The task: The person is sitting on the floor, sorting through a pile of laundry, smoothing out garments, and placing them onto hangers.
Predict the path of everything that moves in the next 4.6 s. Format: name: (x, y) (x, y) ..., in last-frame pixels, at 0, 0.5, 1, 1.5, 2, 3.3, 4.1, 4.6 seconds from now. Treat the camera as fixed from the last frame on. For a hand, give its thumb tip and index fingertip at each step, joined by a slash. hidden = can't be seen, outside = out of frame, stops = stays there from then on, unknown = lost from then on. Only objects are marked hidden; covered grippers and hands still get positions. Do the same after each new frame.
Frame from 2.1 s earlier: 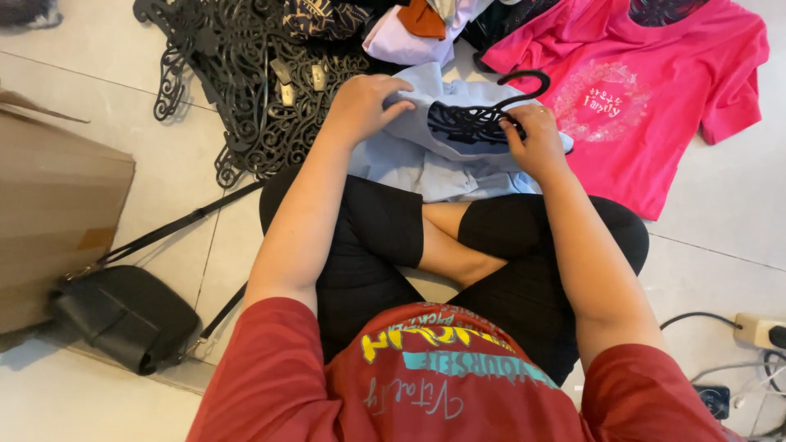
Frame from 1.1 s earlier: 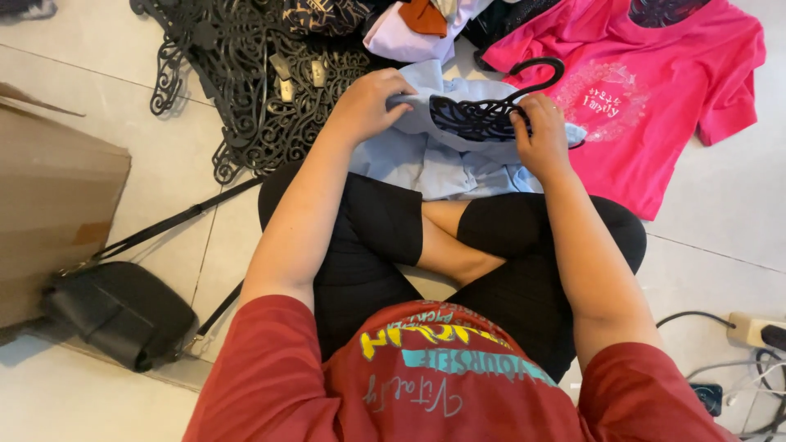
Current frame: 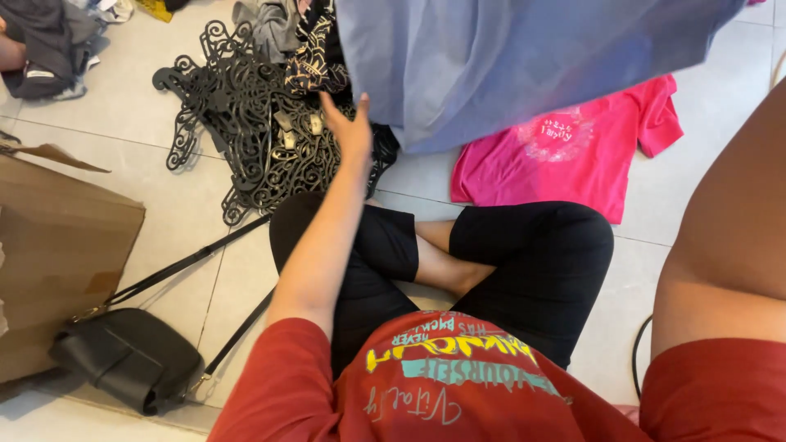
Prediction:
light blue sleeveless top: (451, 157) (452, 165) (502, 203) (563, 191) (565, 132) (558, 135) (564, 135) (565, 143)
ornate black plastic hanger: (512, 136) (523, 230) (738, 196) (677, 117) (624, 32) (618, 21) stops
left hand: (363, 96)/(322, 93) (397, 122)/(407, 127) (424, 140)/(434, 139) (458, 149)/(468, 149) (471, 143)/(484, 143) (460, 160)/(462, 163) (547, 72)/(559, 49) (569, 67)/(574, 34)

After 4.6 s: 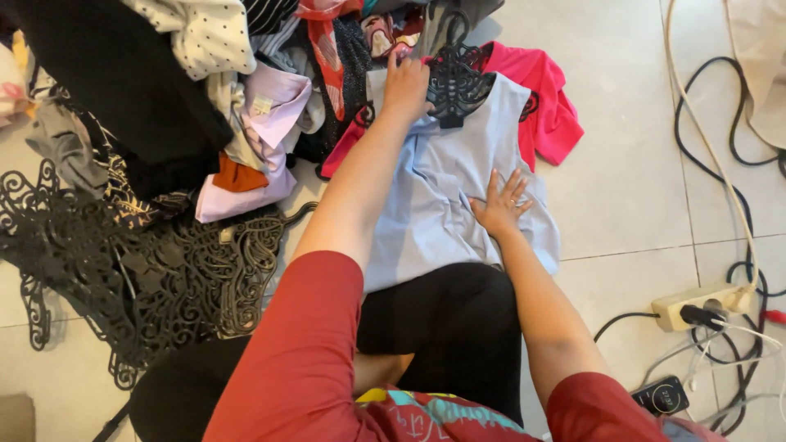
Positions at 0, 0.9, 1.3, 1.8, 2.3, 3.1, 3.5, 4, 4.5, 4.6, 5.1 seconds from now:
light blue sleeveless top: (457, 190) (458, 171) (452, 171) (454, 174) (449, 161) (446, 184) (450, 189) (456, 188) (444, 193) stops
left hand: (432, 108)/(425, 70) (420, 138)/(407, 97) (365, 258)/(348, 251) (361, 278)/(348, 273) (353, 272)/(343, 267) (356, 267)/(336, 263) (404, 186)/(403, 162) (403, 147)/(374, 108) (305, 277)/(306, 249) (262, 293)/(255, 262) (225, 303)/(211, 278)
right hand: (469, 200)/(496, 171) (518, 192)/(534, 177) (543, 241)/(551, 235) (549, 240)/(554, 239) (562, 238)/(570, 237) (526, 250)/(555, 245) (473, 258)/(500, 227) (468, 249)/(499, 216) (479, 255)/(500, 219) (484, 242)/(499, 219) (364, 269)/(370, 246)

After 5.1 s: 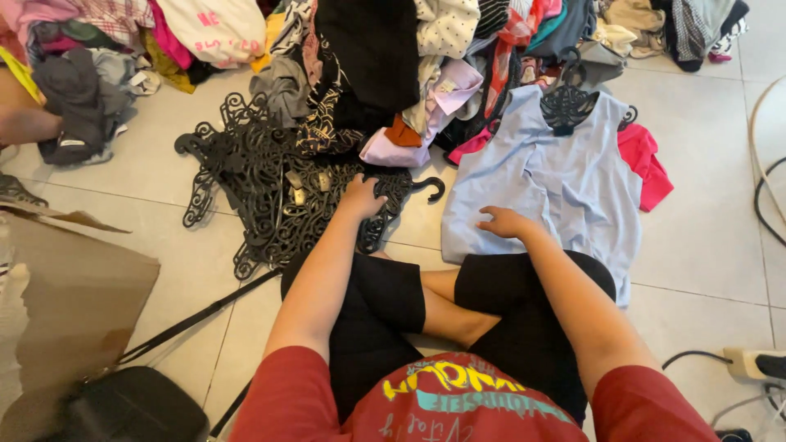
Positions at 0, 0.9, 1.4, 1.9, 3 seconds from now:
ornate black plastic hanger: (387, 196) (391, 191) (392, 195) (388, 192) (540, 132)
left hand: (385, 198)/(374, 182) (387, 200)/(366, 180) (386, 209)/(362, 193) (364, 193)/(352, 197) (364, 193)/(353, 177)
right hand: (477, 221)/(481, 210) (400, 197)/(407, 198) (401, 201)/(409, 207) (402, 191)/(403, 196) (524, 174)/(533, 177)

